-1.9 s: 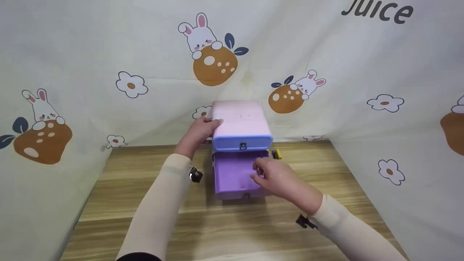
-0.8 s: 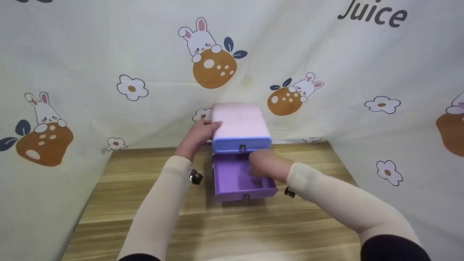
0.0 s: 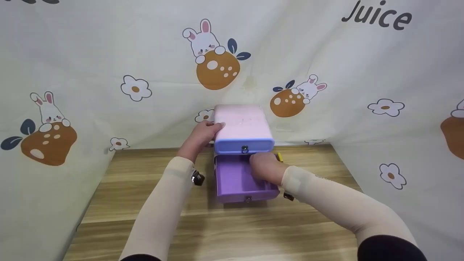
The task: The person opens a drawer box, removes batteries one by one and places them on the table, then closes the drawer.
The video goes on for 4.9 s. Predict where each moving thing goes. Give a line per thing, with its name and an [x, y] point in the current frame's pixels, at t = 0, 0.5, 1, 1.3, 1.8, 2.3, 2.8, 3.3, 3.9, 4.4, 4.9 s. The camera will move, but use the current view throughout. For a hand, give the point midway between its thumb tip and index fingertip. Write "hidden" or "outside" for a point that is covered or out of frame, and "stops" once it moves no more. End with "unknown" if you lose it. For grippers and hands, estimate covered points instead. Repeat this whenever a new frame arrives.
red battery: hidden hidden hidden hidden hidden hidden [256, 162] [264, 158] [276, 152] [283, 148] [288, 142]
right hand: [255, 173] [256, 172] [254, 173] [254, 172] [252, 172] [252, 175] [256, 172] [262, 167] [269, 161] [277, 157] [282, 150]

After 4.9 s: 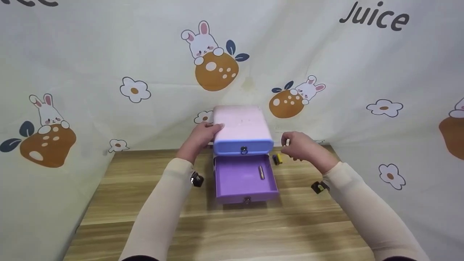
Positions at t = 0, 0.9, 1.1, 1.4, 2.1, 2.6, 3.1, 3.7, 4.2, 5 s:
right hand: [281, 151] [283, 144] [284, 144] [284, 143] [284, 143] [284, 142] [284, 143] [284, 146] [283, 148] [281, 152]

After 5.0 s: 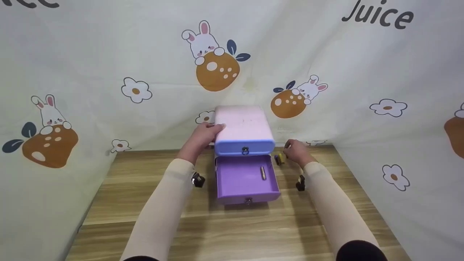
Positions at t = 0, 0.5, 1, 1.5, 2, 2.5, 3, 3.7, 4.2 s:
right hand: [283, 153] [282, 155] [281, 156] [282, 157] [283, 155] [284, 156] [283, 153] [273, 161] [263, 164]

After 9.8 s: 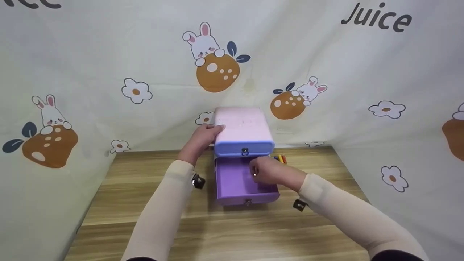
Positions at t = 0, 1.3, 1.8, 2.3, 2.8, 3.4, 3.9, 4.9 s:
gold battery: [255, 171] [270, 163] [274, 161] [278, 157] [282, 154] [286, 151] [290, 149] [292, 147]
right hand: [254, 180] [268, 170] [272, 167] [276, 164] [278, 161] [282, 159] [284, 157] [287, 154]

